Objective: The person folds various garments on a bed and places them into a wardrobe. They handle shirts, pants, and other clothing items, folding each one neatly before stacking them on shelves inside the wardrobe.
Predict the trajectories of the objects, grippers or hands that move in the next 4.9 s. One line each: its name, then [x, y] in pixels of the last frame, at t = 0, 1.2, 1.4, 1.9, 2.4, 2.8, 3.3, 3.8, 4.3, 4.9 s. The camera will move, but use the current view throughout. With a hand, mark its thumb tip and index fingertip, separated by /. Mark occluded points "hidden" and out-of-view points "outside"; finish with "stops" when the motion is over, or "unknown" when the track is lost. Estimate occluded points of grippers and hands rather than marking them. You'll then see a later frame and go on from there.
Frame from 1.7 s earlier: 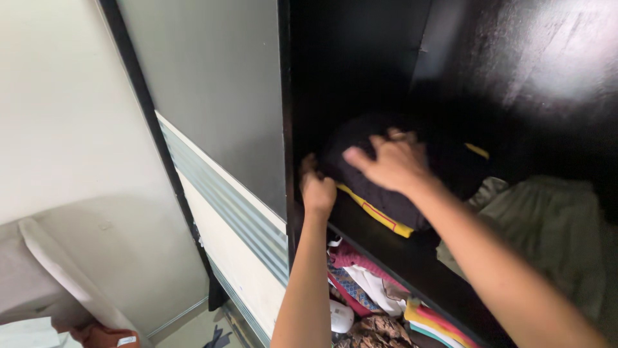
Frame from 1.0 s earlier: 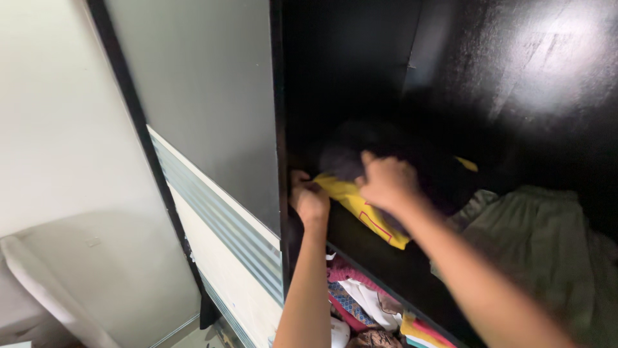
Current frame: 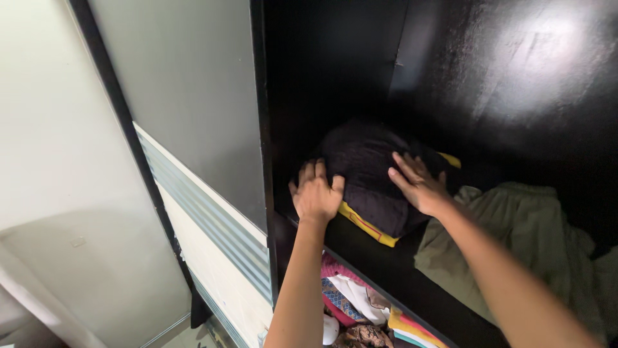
black folded garment: [377, 174] [399, 343] [399, 343] [399, 343] hidden hidden hidden hidden hidden hidden
left hand: [337, 176]/[318, 159] outside outside outside outside outside outside outside outside outside
right hand: [392, 174]/[398, 155] outside/[419, 307] outside/[396, 335] outside outside outside outside outside outside outside

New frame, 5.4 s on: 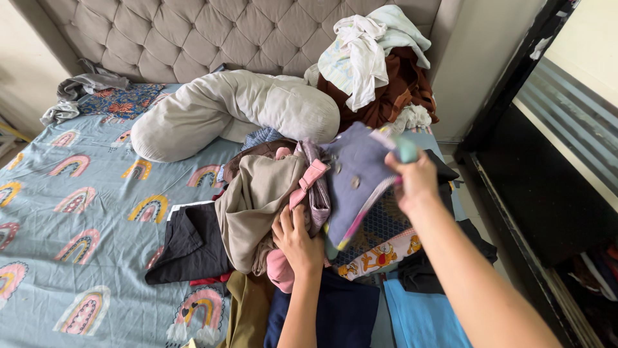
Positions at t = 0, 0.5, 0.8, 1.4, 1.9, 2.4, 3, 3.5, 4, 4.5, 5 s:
blue-grey buttoned blouse: [359, 179] [463, 216] [449, 282] [452, 315] [460, 323] [498, 337] [491, 326] outside outside hidden hidden
mint green sweatshirt: [404, 149] [398, 253] [386, 266] [379, 273] stops
left hand: [313, 234]/[301, 207] [346, 256]/[346, 222] [358, 257]/[356, 221] [413, 342]/[403, 320] outside outside/[462, 326] [478, 330]/[469, 313] outside unknown
right hand: [388, 156]/[397, 141] [541, 203]/[537, 188] [520, 343]/[519, 329] outside [517, 344]/[509, 340] outside [531, 331]/[514, 330] outside unknown

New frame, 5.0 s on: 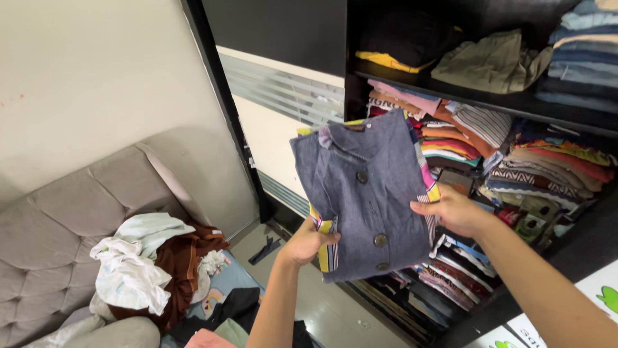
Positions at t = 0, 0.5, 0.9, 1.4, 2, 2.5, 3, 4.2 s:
blue-grey buttoned blouse: [367, 198] [363, 177] [379, 153] [412, 114] [419, 25] [407, 52] [406, 49] [409, 31]
left hand: [338, 238]/[339, 213] [338, 218]/[340, 190] [352, 193]/[353, 167] [380, 151]/[380, 130] [385, 28]/outside [385, 62]/[382, 56] [383, 66]/[382, 58] [377, 95]/[370, 84]
right hand: [414, 206]/[405, 188] [411, 183]/[401, 168] [421, 160]/[412, 149] [444, 131]/[440, 124] [438, 41]/[441, 35] [418, 76]/[419, 71] [422, 63]/[455, 42] [404, 92]/[402, 67]

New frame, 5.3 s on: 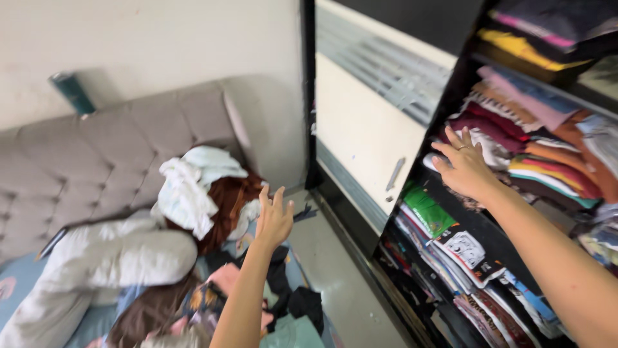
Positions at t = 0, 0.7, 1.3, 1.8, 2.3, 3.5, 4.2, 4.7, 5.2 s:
mint green sweatshirt: [293, 334] [293, 334] [293, 334] [293, 334] outside [377, 309] [443, 273] [446, 230] [453, 203]
left hand: [291, 204]/[282, 189] [295, 303]/[284, 288] outside outside outside outside/[322, 311] [396, 274]/[392, 253] [398, 227]/[396, 206] [405, 202]/[404, 182]
right hand: [435, 162]/[434, 147] [391, 264]/[387, 248] outside/[351, 341] outside outside [434, 340]/[419, 331] [499, 301]/[495, 268] [503, 240]/[504, 215] [508, 212]/[517, 180]

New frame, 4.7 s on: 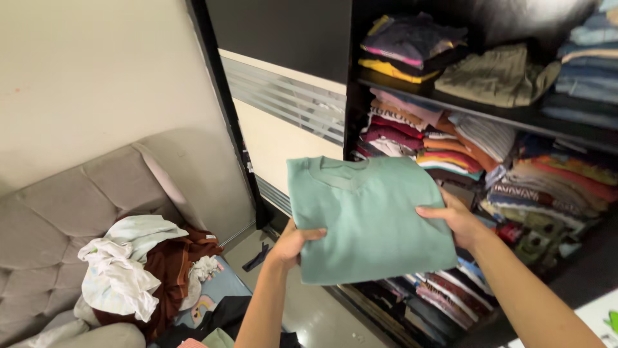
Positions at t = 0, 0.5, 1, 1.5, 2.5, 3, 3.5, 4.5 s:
mint green sweatshirt: [369, 219] [367, 192] [380, 160] [427, 67] [404, 53] [397, 54] [399, 61] [394, 53]
left hand: [322, 232]/[318, 213] [322, 205]/[320, 186] [338, 173]/[333, 153] [372, 82]/[375, 61] [356, 46]/[356, 28] [380, 41]/[369, 30] [378, 51]/[378, 44] [350, 91]/[349, 89]
right hand: [418, 212]/[414, 189] [413, 185]/[412, 154] [426, 153]/[426, 121] [473, 70]/[477, 36] [419, 66]/[434, 58] [409, 73]/[424, 65] [415, 75]/[433, 67] [407, 63]/[423, 45]

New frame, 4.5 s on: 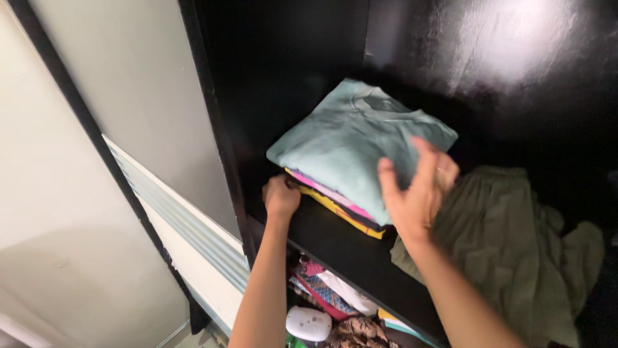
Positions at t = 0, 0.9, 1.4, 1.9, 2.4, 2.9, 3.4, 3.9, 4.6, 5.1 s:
mint green sweatshirt: [359, 150] [352, 141] [343, 149] [346, 147] [359, 149] [339, 138] [339, 138] [339, 138] hidden hidden
yellow folded garment: [338, 211] [324, 212] [327, 221] [315, 227] [315, 227] [315, 227] [315, 227] [315, 227] [315, 227] hidden
left hand: [291, 184]/[292, 179] [282, 184]/[274, 180] [290, 188]/[282, 179] [286, 189]/[272, 167] [309, 145]/[294, 134] [322, 239]/[297, 206] outside outside unknown
right hand: [383, 170]/[413, 145] [346, 202]/[340, 141] [370, 212]/[331, 153] [384, 213]/[332, 166] [377, 217]/[334, 172] [375, 233]/[390, 177] [404, 340]/[417, 277] outside outside outside

